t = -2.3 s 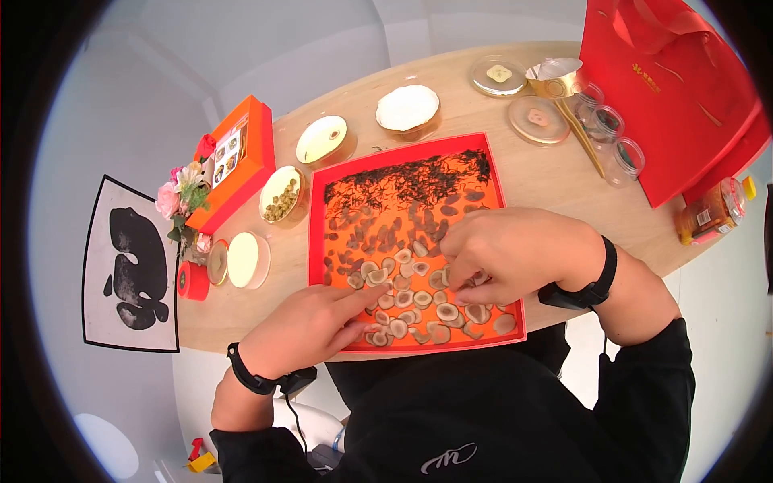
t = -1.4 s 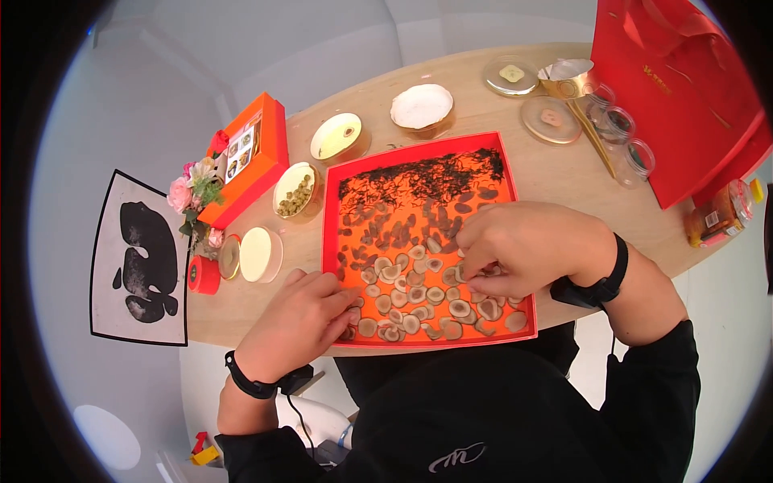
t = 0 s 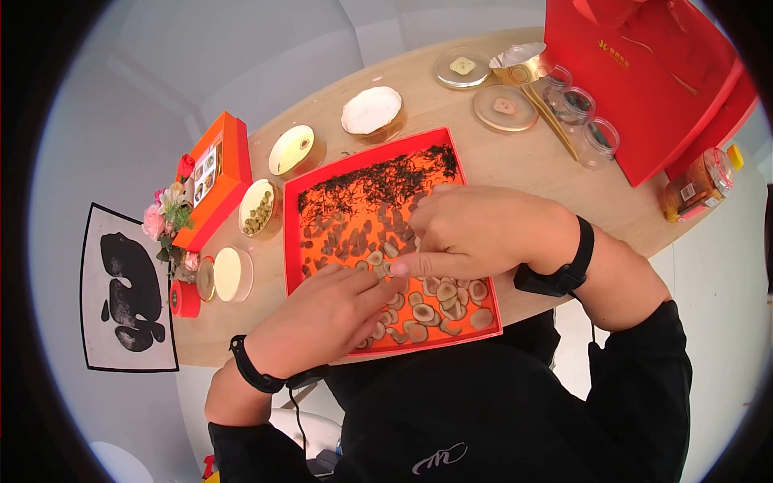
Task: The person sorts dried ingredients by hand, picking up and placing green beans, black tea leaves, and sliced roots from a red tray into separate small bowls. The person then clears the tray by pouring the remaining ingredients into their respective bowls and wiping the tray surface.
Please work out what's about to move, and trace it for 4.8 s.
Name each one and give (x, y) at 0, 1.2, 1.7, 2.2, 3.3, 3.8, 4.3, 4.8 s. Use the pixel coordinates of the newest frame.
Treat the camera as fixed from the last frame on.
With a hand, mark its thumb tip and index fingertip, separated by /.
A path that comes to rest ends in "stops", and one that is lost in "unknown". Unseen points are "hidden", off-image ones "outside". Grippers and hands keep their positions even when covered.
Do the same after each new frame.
left hand: (376, 323)/(399, 293) (389, 317)/(420, 292) (393, 330)/(431, 297) (395, 327)/(425, 297) (264, 213)/(259, 188) (270, 204)/(265, 200) (268, 204)/(266, 209) (268, 206)/(269, 214)
right hand: (398, 271)/(458, 264) (403, 268)/(472, 258) (403, 280)/(471, 263) (437, 274)/(477, 272) (407, 185)/(422, 205) (406, 190)/(432, 202) (404, 196)/(433, 205) (402, 180)/(418, 200)

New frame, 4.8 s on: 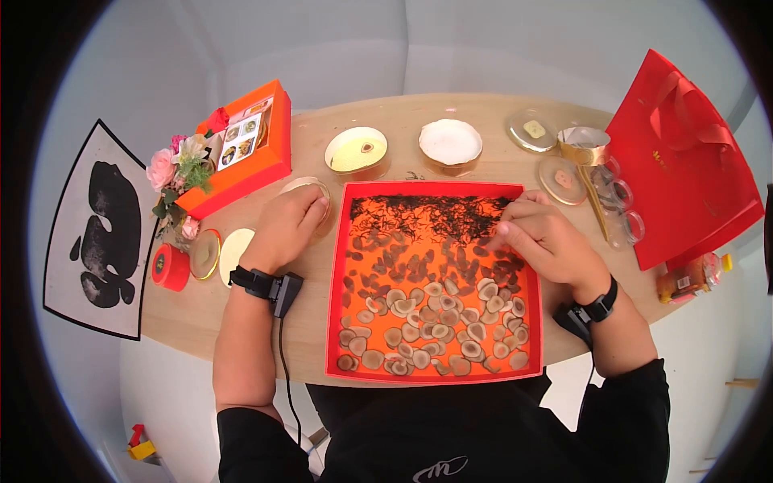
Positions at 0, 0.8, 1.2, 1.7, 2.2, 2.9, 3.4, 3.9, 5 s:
handful of dried green buds: hidden hidden hidden hidden hidden (299, 203) (280, 194) (327, 211) (391, 221)
left hand: (323, 201)/(316, 209) (323, 201)/(316, 200) (322, 199)/(316, 197) (320, 200)/(315, 201) (317, 199)/(315, 204) (309, 193)/(304, 205) (289, 183)/(289, 200) (338, 203)/(335, 223) (441, 230)/(418, 237)
right hand: (501, 227)/(498, 247) (372, 142)/(373, 137) (368, 146)/(364, 146) (369, 322)/(371, 316) (445, 234)/(437, 224) (553, 181)/(549, 181) (544, 185)/(542, 185) (543, 184)/(544, 185) (553, 196)/(549, 191)

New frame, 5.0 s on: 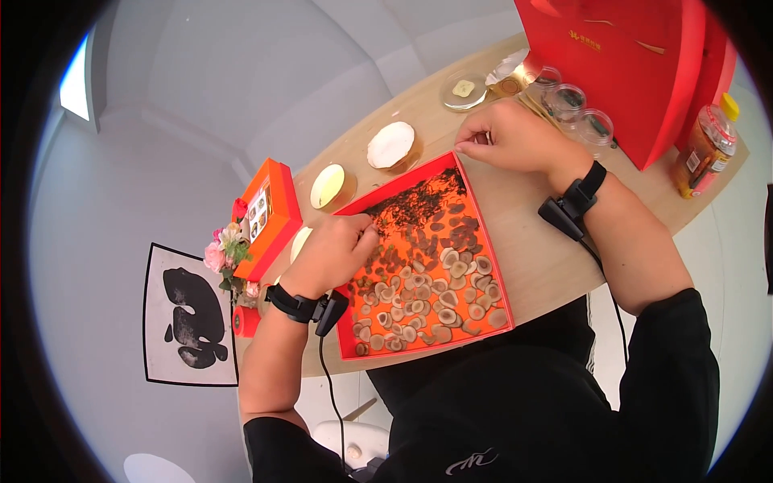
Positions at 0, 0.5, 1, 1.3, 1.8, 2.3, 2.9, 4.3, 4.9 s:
handful of dried green buds: (362, 232) (403, 218) (427, 205) (401, 216) (431, 265) stops
left hand: (372, 228)/(364, 239) (417, 218)/(403, 230) (438, 209)/(428, 214) (405, 219)/(400, 221) (289, 246)/(292, 234) (323, 259)/(314, 249) (320, 252)/(316, 254) (313, 249)/(318, 262) (302, 238)/(306, 254)

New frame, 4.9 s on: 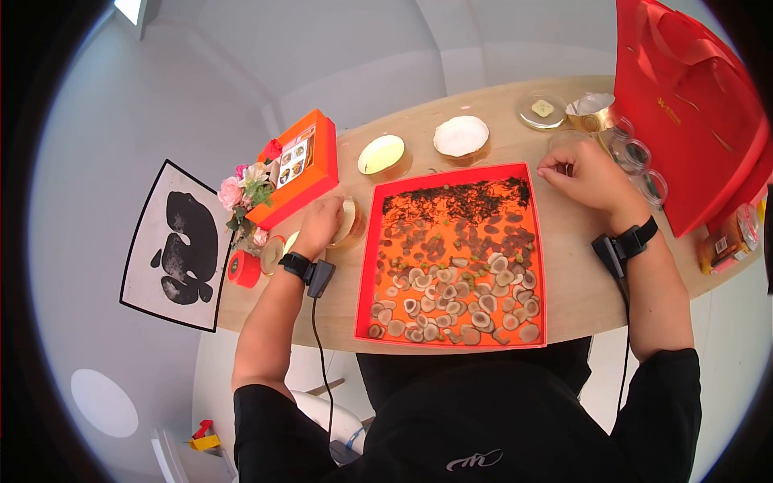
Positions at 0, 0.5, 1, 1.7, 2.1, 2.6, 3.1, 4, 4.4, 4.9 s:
handful of dried green buds: (332, 215) (295, 208) (296, 204) (290, 232) (269, 228) (274, 208) (275, 216) (280, 212) (283, 210) (290, 207)
small pinch of dried green buds: hidden hidden hidden (329, 240) (329, 240) (329, 240) hidden hidden (343, 188) hidden
left hand: (339, 199)/(337, 217) (296, 183)/(289, 200) (296, 188)/(290, 193) (298, 208)/(294, 223) (267, 203)/(264, 224) (262, 204)/(258, 204) (265, 213)/(260, 213) (270, 207)/(267, 209) (274, 201)/(272, 202) (288, 193)/(285, 196)
right hand: (546, 173)/(548, 172) (547, 174)/(548, 172) (546, 173)/(548, 173) (545, 174)/(546, 173) (543, 171)/(545, 169) (338, 222)/(337, 205) (330, 250)/(329, 232) (314, 257)/(342, 246) (320, 182)/(341, 195) (321, 234)/(339, 238)

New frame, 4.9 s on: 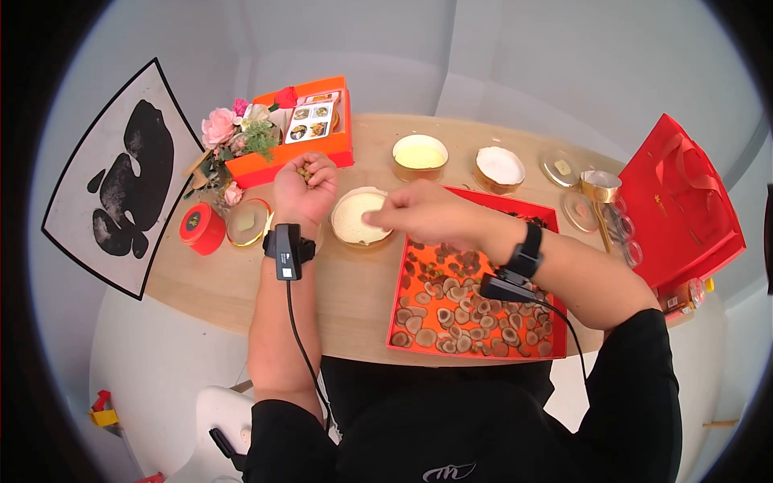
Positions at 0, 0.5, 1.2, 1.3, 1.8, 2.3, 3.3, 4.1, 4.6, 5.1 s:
gold bowl with cream paper liner: (362, 219) (362, 219) (362, 219) (362, 219) (358, 222) (359, 227) stops
right hand: (372, 219)/(389, 230) (364, 247)/(369, 242) (382, 225)/(380, 214) (379, 224)/(376, 210) (369, 225)/(360, 222) (370, 246)/(360, 246) (355, 247)/(346, 237) (454, 312)/(453, 306) (445, 309)/(443, 299) (448, 318)/(449, 309)

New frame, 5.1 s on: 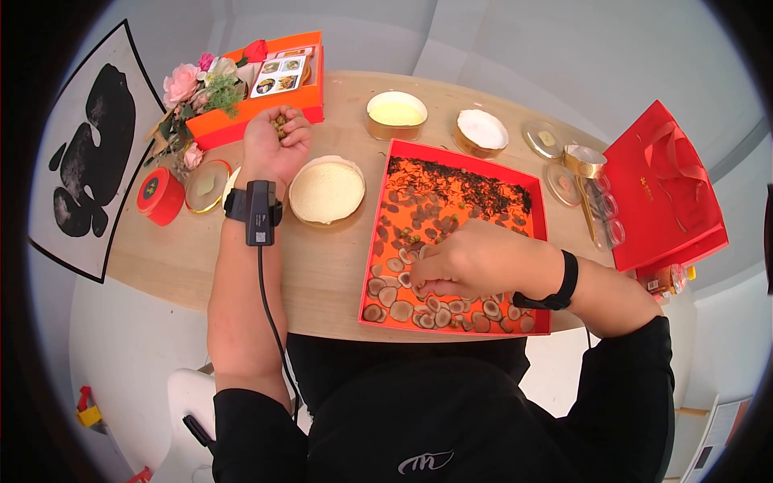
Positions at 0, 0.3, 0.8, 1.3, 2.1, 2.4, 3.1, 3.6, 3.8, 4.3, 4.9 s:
handful of dried green buds: (279, 126) (280, 126) (281, 127) (281, 125) (317, 126) (383, 169) (521, 270) (549, 258) (549, 252) (498, 227) (479, 198)
left hand: (283, 108)/(284, 109) (284, 108)/(285, 109) (284, 108)/(284, 109) (284, 107)/(284, 109) (329, 102)/(323, 117) (475, 209)/(453, 231) (537, 279)/(515, 276) (560, 266)/(543, 268) (557, 259)/(542, 264) (508, 234)/(493, 238) (487, 201)/(477, 209)
right hand: (428, 289)/(428, 279) (433, 285)/(434, 272) (443, 271)/(417, 258) (439, 282)/(400, 266) (551, 171)/(534, 160) (575, 169)/(572, 163) (566, 179)/(562, 174) (565, 175)/(559, 172) stops

